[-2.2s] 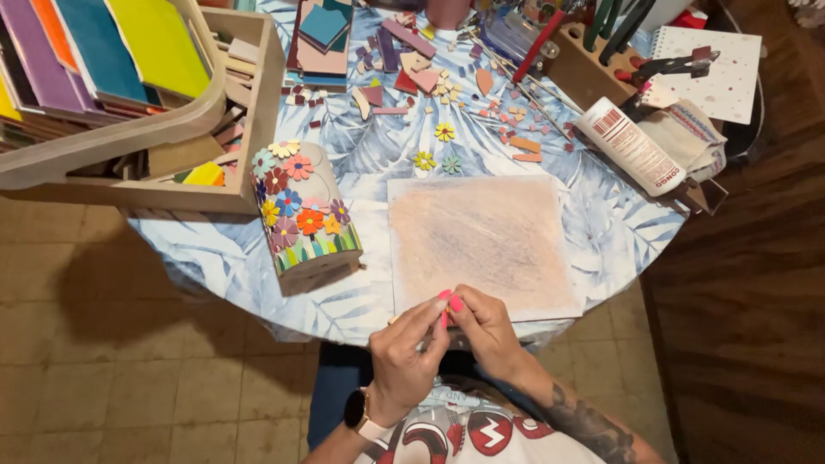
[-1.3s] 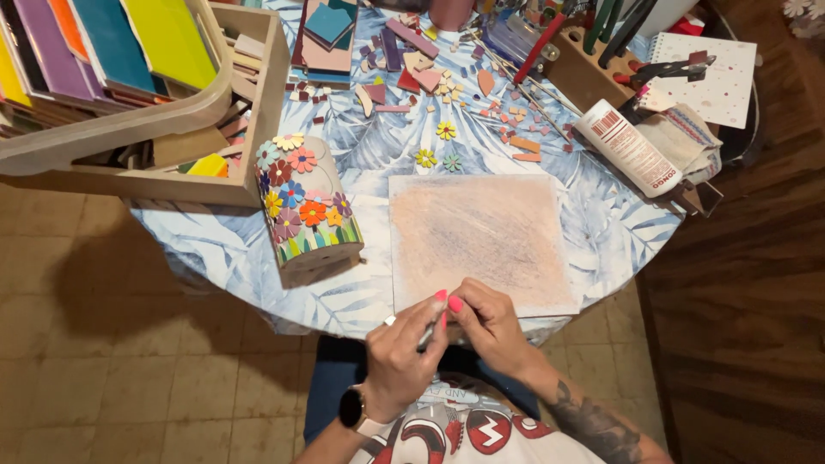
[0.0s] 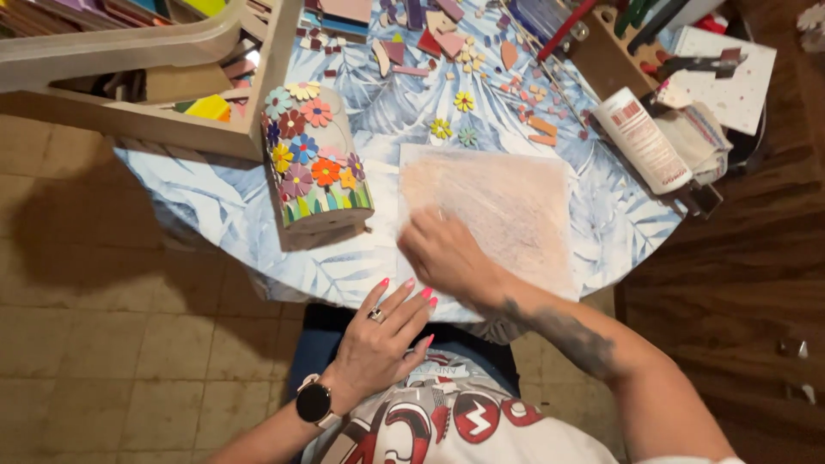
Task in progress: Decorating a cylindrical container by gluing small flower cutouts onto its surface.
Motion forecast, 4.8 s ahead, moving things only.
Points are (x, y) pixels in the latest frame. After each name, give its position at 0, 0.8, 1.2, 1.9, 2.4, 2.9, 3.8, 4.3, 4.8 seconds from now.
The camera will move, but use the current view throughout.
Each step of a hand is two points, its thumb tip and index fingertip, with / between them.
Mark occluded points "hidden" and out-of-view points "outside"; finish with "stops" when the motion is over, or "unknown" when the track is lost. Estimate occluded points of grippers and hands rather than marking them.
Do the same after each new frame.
left hand: (430, 335)/(431, 307) (433, 333)/(436, 305) (434, 319)/(434, 295) (447, 288)/(452, 269) (447, 294)/(455, 271) (450, 294)/(453, 275) (445, 296)/(454, 276) (438, 343)/(433, 310) (435, 341)/(436, 315)
right hand: (401, 241)/(411, 247) (449, 256)/(468, 261) (438, 266)/(453, 270) (459, 275)/(451, 299) (459, 278)/(452, 302) (460, 280)/(447, 299) (456, 281)/(450, 300) (453, 285)/(459, 289) (457, 286)/(466, 288)

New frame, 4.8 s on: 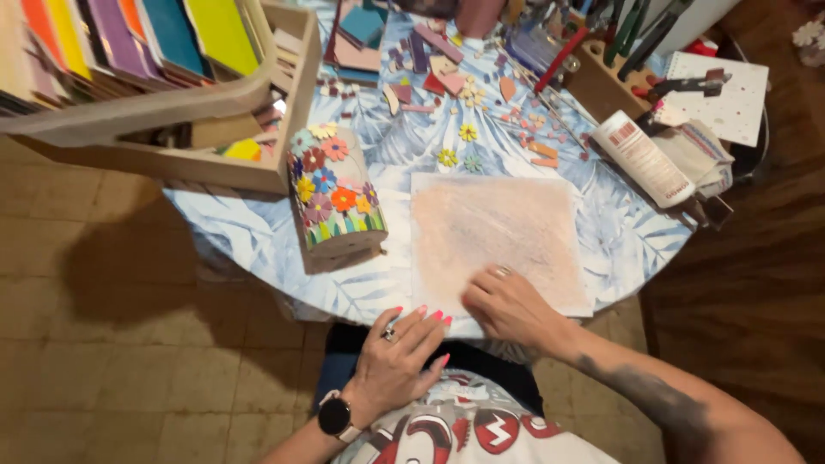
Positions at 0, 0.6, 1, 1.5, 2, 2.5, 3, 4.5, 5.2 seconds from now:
left hand: (446, 354)/(446, 329) (444, 356)/(447, 332) (448, 357)/(448, 331) (447, 358)/(452, 333) (443, 359)/(449, 330) (453, 357)/(451, 332) (459, 293)/(464, 269) (447, 353)/(439, 325) (460, 305)/(469, 281)
right hand: (466, 302)/(474, 303) (465, 307)/(478, 310) (412, 275)/(424, 278) (408, 247)/(419, 257) (409, 264)/(429, 268) (514, 292)/(522, 282) (471, 273)/(468, 297) (430, 294)/(447, 291) (479, 286)/(477, 308)

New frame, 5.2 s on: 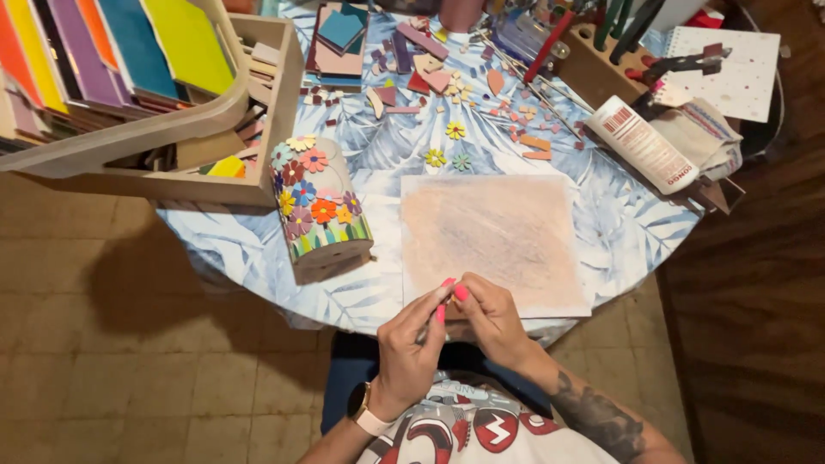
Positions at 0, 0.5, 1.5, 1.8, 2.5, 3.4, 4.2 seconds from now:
left hand: (439, 311)/(448, 285) (443, 312)/(445, 294) (444, 316)/(442, 304) (446, 318)/(446, 302) (432, 360)/(428, 331) (433, 360)/(427, 327) (444, 314)/(445, 300)
right hand: (459, 290)/(460, 311) (455, 293)/(460, 314) (456, 298)/(460, 319) (455, 299)/(455, 317) (402, 277)/(414, 277) (517, 268)/(520, 271) (455, 298)/(457, 316)

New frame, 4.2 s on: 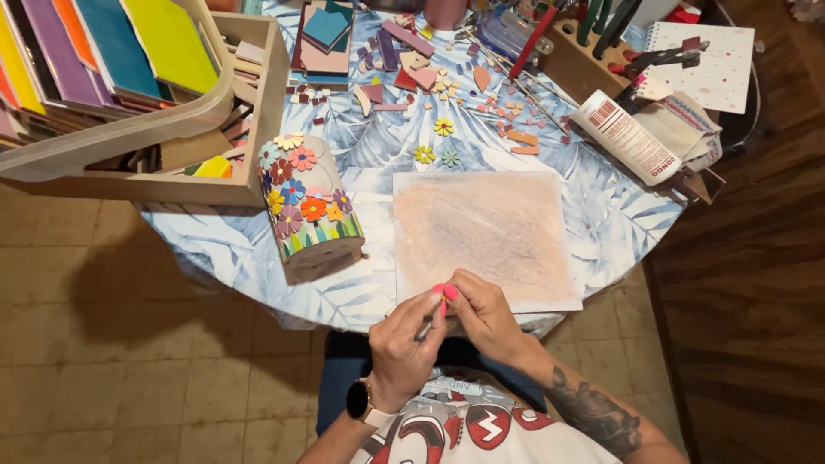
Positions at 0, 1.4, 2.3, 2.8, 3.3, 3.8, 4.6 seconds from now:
left hand: (438, 307)/(439, 293) (440, 315)/(445, 281) (450, 301)/(454, 284) (448, 299)/(450, 285) (434, 342)/(425, 322) (428, 351)/(422, 321) (434, 312)/(432, 298)
right hand: (449, 291)/(451, 309) (461, 295)/(461, 306) (461, 284)/(457, 297) (457, 286)/(453, 301) (405, 280)/(425, 284) (493, 298)/(506, 296) (442, 297)/(442, 315)

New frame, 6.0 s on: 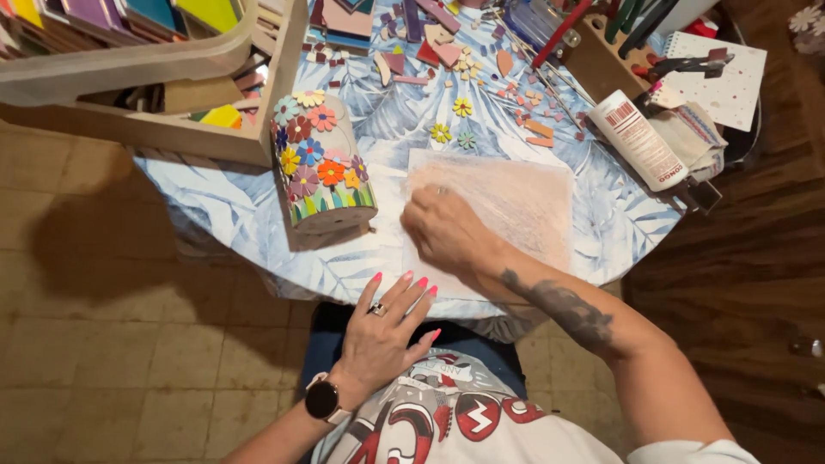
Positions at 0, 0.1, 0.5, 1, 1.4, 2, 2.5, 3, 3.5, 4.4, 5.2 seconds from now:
tiny orange mosaic piece: hidden hidden hidden hidden hidden (476, 257) (476, 257) (482, 240) (486, 237) (480, 247) (472, 255)
left hand: (437, 329)/(432, 297) (436, 330)/(431, 296) (439, 331)/(433, 293) (435, 331)/(430, 295) (435, 328)/(432, 294) (437, 294)/(448, 272) (445, 275)/(455, 250) (477, 255)/(486, 222) (483, 241)/(485, 217) (479, 248)/(488, 231) (469, 254)/(473, 239)
right hand: (409, 219)/(415, 228) (418, 271)/(430, 269) (481, 273)/(489, 280) (436, 261)/(444, 267) (455, 290)/(465, 286) (508, 260)/(504, 256) (486, 248)/(490, 251) (495, 250)/(489, 241) (496, 245)/(485, 234) (486, 252)/(495, 245) (477, 250)/(472, 276)

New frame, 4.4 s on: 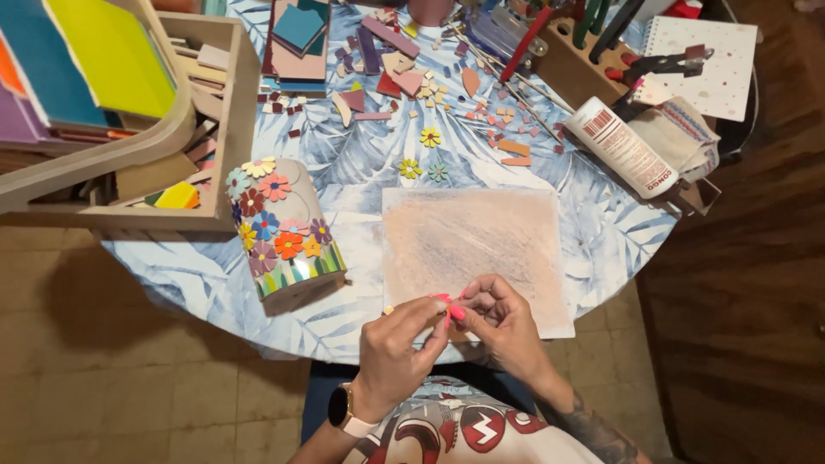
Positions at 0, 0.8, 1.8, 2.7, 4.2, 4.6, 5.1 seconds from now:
tiny orange mosaic piece: (449, 307) (438, 321) hidden hidden hidden (422, 343) (419, 352)
left hand: (442, 317)/(448, 302) (430, 328)/(432, 314) (408, 390)/(402, 356) (406, 365)/(403, 331) (413, 359)/(414, 343) (415, 361)/(413, 344) (412, 369)/(412, 348)
right hand: (457, 310)/(466, 300) (443, 316)/(442, 341) (442, 347)/(454, 344) (424, 340)/(443, 347) (422, 343)/(430, 366) (426, 346)/(420, 365) (422, 349)/(419, 368)

